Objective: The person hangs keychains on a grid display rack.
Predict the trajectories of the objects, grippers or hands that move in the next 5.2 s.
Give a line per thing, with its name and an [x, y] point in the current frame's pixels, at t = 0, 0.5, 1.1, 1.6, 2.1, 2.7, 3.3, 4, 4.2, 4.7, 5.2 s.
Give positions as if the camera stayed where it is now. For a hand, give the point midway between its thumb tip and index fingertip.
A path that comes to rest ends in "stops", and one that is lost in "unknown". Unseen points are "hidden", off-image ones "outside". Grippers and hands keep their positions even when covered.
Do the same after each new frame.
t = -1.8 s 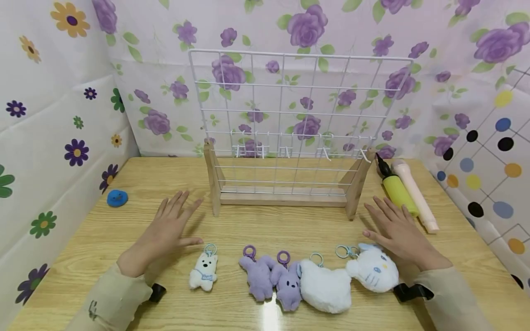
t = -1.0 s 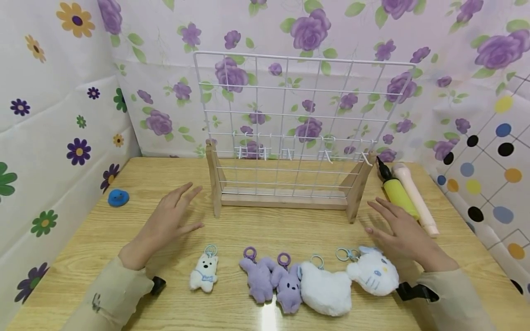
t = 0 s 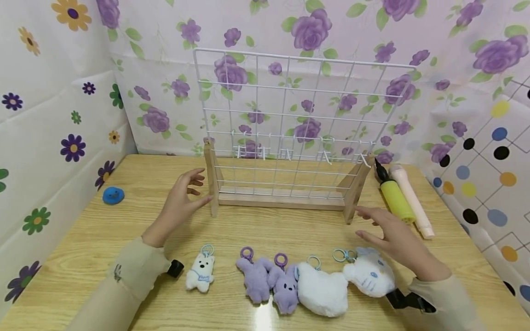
white cat plush keychain with blue bow: [371, 274] [371, 274] [371, 274] [366, 278] [368, 278] [374, 275] [374, 275] [358, 233] [362, 231] [361, 209] [359, 197]
right hand: [350, 218] [341, 238] [333, 251] [332, 252] [334, 251] [350, 242] [363, 233] [370, 213] [373, 205] [376, 186] [373, 171]

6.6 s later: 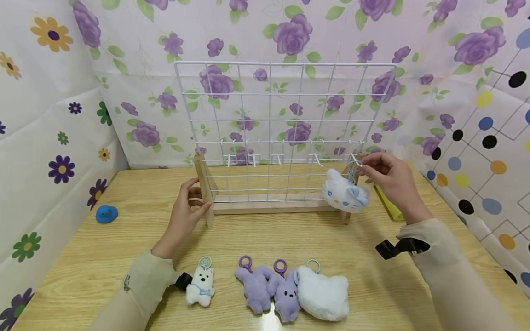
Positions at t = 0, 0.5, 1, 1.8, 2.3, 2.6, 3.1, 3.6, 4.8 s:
right hand: [355, 164] [369, 159] [376, 170] [352, 210] [334, 229] [323, 241] [310, 255] [307, 262] [309, 262]

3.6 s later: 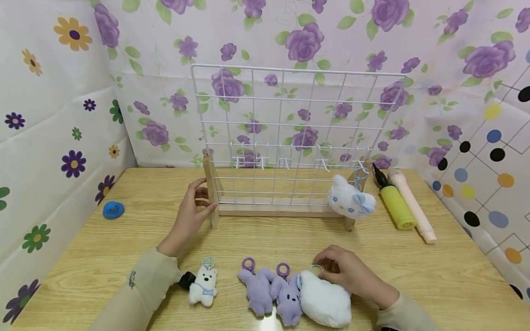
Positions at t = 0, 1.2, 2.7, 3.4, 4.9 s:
white fluffy cat plush keychain: [325, 300] [325, 301] [325, 267] [326, 231] [320, 201]
right hand: [312, 266] [314, 266] [332, 235] [335, 204] [325, 169]

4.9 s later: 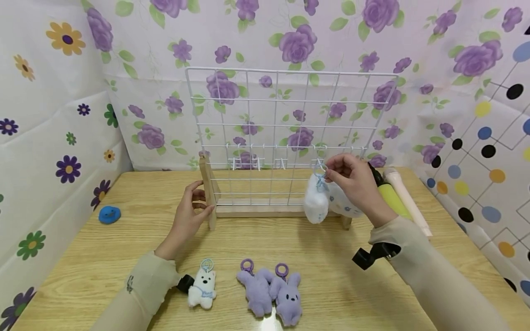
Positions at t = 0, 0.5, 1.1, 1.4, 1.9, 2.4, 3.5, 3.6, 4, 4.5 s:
right hand: [321, 168] [319, 169] [322, 168] [326, 167] [332, 179] [322, 202] [287, 246] [286, 248] [281, 260] [278, 265]

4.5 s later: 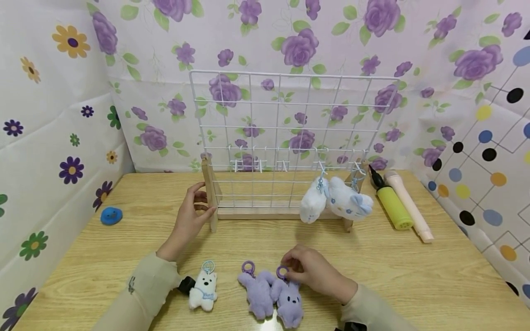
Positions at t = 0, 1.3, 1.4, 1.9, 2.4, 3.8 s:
purple bunny plush keychain: [288, 303] [288, 305] [288, 305] [288, 306] [289, 305] [289, 246]
right hand: [279, 267] [279, 272] [279, 272] [280, 272] [285, 264] [292, 221]

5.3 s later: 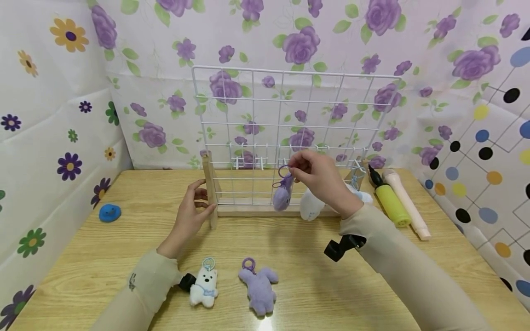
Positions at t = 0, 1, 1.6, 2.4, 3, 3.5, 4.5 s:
right hand: [286, 169] [285, 167] [289, 160] [289, 180] [276, 209] [261, 231] [244, 258]

